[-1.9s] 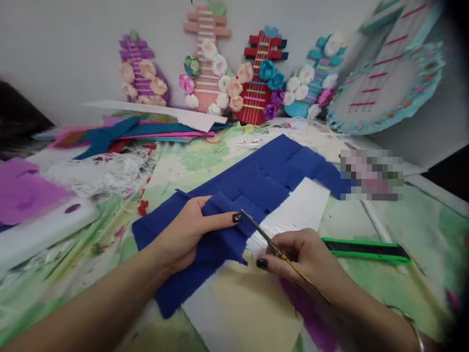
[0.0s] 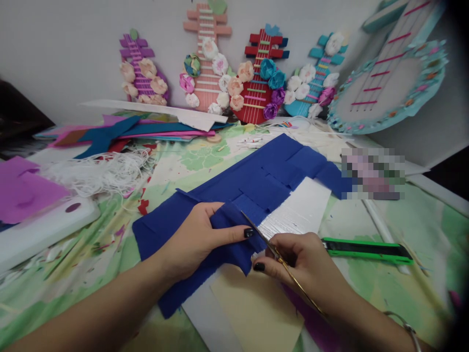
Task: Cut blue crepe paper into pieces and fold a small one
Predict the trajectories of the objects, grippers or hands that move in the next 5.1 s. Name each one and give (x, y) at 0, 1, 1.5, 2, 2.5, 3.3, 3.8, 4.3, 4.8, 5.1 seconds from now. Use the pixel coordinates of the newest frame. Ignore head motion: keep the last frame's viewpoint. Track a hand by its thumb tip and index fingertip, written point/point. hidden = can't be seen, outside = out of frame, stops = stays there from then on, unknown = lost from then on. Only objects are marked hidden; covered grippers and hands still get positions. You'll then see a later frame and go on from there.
small blue crepe paper piece: (236, 239) (243, 249) (243, 253) (243, 254) (243, 254) (247, 254) (245, 259) stops
left hand: (256, 233)/(252, 228) (263, 249)/(263, 242) (264, 251)/(263, 246) (266, 251)/(261, 246) (265, 251)/(260, 246) (265, 235)/(270, 244) (265, 242)/(268, 251) (268, 242)/(272, 249) (264, 246)/(268, 251) (265, 248)/(270, 255)
right hand: (249, 263)/(277, 274) (246, 275)/(282, 277) (247, 275)/(276, 275) (246, 271)/(272, 272) (246, 277)/(275, 271) (254, 268)/(288, 268) (251, 273)/(280, 272) stops

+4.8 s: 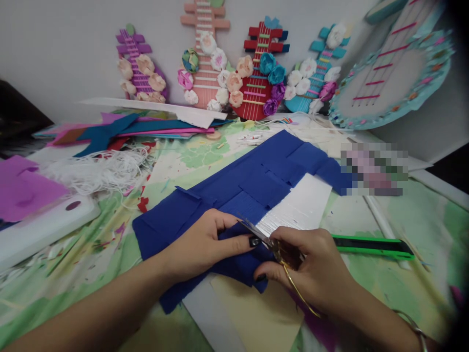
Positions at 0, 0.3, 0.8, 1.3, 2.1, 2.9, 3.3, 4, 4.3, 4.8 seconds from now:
gold-handled scissors: (279, 254) (279, 255) (279, 254) (288, 242) (309, 218) (287, 256) (285, 257) (283, 256) (282, 257) (291, 231)
small blue crepe paper piece: (245, 255) (244, 256) (244, 255) (241, 246) (243, 245) (246, 265) (246, 265) (245, 269) (245, 270) (245, 250)
left hand: (264, 242)/(268, 247) (265, 245)/(270, 251) (263, 244)/(270, 247) (256, 223)/(257, 237) (250, 215)/(257, 221) (252, 227)/(259, 241) (252, 226)/(257, 242) (252, 228)/(259, 244) (251, 229)/(257, 245) (248, 211)/(259, 224)
right hand: (251, 268)/(279, 265) (252, 271)/(279, 266) (251, 272)/(284, 268) (261, 248)/(264, 238) (285, 215)/(286, 225) (262, 273)/(286, 271) (258, 273)/(282, 274) (255, 274)/(275, 276) (254, 275)/(283, 277) (269, 238)/(272, 238)

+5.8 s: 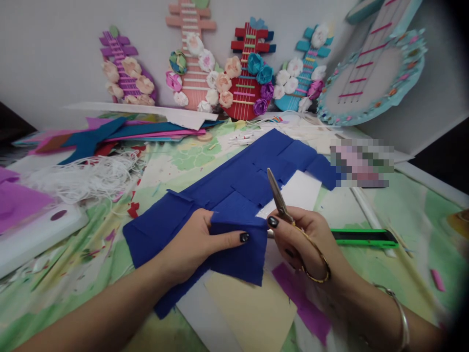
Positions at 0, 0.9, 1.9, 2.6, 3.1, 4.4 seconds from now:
gold-handled scissors: (289, 219) (276, 244) (275, 243) (275, 244) (279, 229) (277, 234)
small blue crepe paper piece: (240, 248) (230, 222) (231, 228) (231, 227) (228, 220) (230, 232)
left hand: (252, 238)/(257, 223) (231, 204)/(236, 198) (235, 207)/(240, 201) (234, 205)/(240, 199) (229, 202)/(232, 193) (223, 196)/(229, 192)
right hand: (265, 217)/(271, 230) (252, 254)/(266, 258) (247, 253)/(272, 262) (252, 249)/(270, 265) (265, 237)/(275, 252) (262, 240)/(268, 248)

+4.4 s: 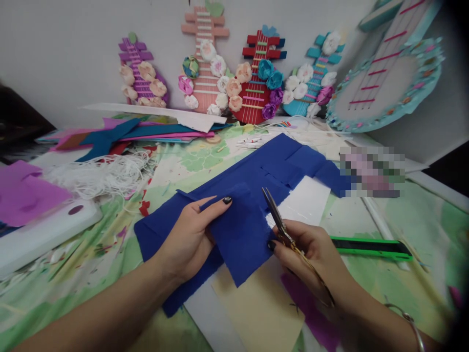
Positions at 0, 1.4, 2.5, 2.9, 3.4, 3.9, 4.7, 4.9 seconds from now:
gold-handled scissors: (287, 240) (283, 249) stops
left hand: (235, 199)/(239, 195) (245, 209)/(240, 201) (246, 214)/(241, 202) (243, 213)/(237, 200) stops
right hand: (271, 245)/(277, 254) (260, 252)/(279, 265) (264, 254)/(276, 267) (256, 255)/(273, 265) (254, 256)/(274, 267) (254, 255)/(274, 266) (253, 254)/(278, 268) (251, 256)/(278, 270)

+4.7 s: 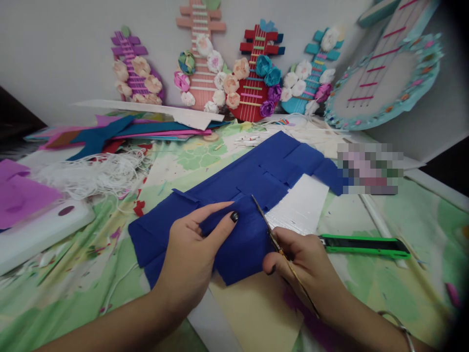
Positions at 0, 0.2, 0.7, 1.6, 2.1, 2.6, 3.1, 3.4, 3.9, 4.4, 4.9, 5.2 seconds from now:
gold-handled scissors: (278, 248) (279, 248) (283, 246) (282, 248) (286, 242) (289, 233) (294, 231) (321, 223) (341, 222) (326, 228) (297, 237) (287, 243)
small blue crepe paper piece: (240, 242) (239, 241) (243, 238) (244, 246) (246, 241) (177, 212) (172, 207) (177, 207) (187, 206) stops
small blue crepe paper piece: (264, 187) (264, 187) (264, 187) (264, 187) (264, 187) (264, 187) (264, 187) (264, 187) (271, 188) (324, 206) (281, 245) (267, 252)
left hand: (239, 212)/(233, 200) (239, 213)/(233, 201) (240, 212)/(235, 201) (246, 219)/(243, 208) (244, 212)/(238, 203) (201, 184)/(202, 175) (181, 183)/(185, 179) (205, 185)/(208, 172) (259, 175)/(255, 173) (272, 187)/(260, 172) (254, 226)/(254, 208) (279, 263)/(265, 223)
right hand: (251, 254)/(276, 268) (249, 257)/(277, 270) (263, 254)/(277, 263) (260, 259)/(271, 263) (259, 247)/(275, 257) (268, 233)/(268, 239) (269, 225)/(272, 237) (298, 207)/(292, 225) (325, 200)/(304, 217) (314, 198)/(299, 203) (274, 240)/(278, 244) (261, 247)/(265, 251)

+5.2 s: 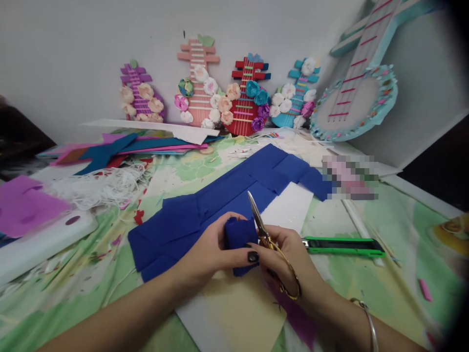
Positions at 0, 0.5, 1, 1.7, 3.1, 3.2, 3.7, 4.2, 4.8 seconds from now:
gold-handled scissors: (268, 242) (271, 241) (274, 237) (263, 251) stops
small blue crepe paper piece: (241, 243) (234, 241) (233, 242) (210, 218) stops
left hand: (258, 257)/(250, 226) (251, 235)/(247, 233) (254, 240)/(248, 234) (228, 209)/(228, 199) (227, 208)/(226, 193) (227, 209)/(226, 191) (228, 210)/(226, 196) (227, 209)/(227, 194) (227, 208)/(227, 198)
right hand: (245, 247)/(251, 251) (250, 248)/(254, 244) (252, 239)/(256, 241) (239, 264)/(251, 268) (239, 263)/(260, 272) (239, 262)/(260, 271) (240, 256)/(265, 272) (240, 251)/(268, 270) (240, 255)/(260, 270)

